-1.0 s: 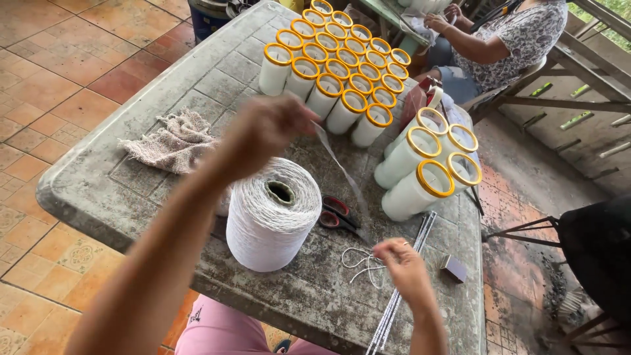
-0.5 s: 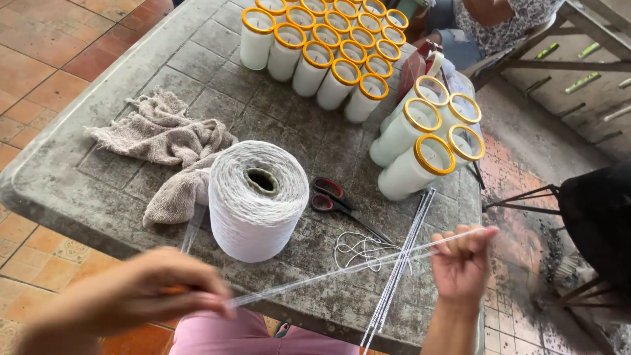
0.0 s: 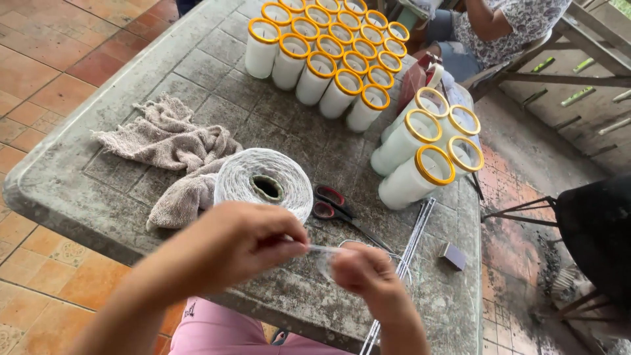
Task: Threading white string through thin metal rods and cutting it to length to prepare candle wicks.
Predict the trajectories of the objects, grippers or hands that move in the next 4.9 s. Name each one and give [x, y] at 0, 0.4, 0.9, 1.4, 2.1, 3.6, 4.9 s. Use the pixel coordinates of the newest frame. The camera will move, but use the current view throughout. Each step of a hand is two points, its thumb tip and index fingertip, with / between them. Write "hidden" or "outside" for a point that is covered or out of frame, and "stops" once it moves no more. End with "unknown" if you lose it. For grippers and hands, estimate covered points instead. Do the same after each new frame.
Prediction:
white string: [323, 249] [354, 253] [340, 261] [311, 252] [386, 265] [391, 225] [344, 236]
left hand: [302, 248]/[301, 245] [338, 211]/[338, 211] [233, 306]/[240, 305] [300, 261]/[292, 266] [378, 274]/[373, 270] [361, 179]/[363, 180] [262, 83]/[266, 92]
right hand: [350, 258]/[345, 278] [379, 235]/[379, 238] [418, 230]/[407, 247] [322, 262]/[319, 277] [394, 277]/[390, 244] [482, 248]/[467, 258] [353, 242]/[356, 262]

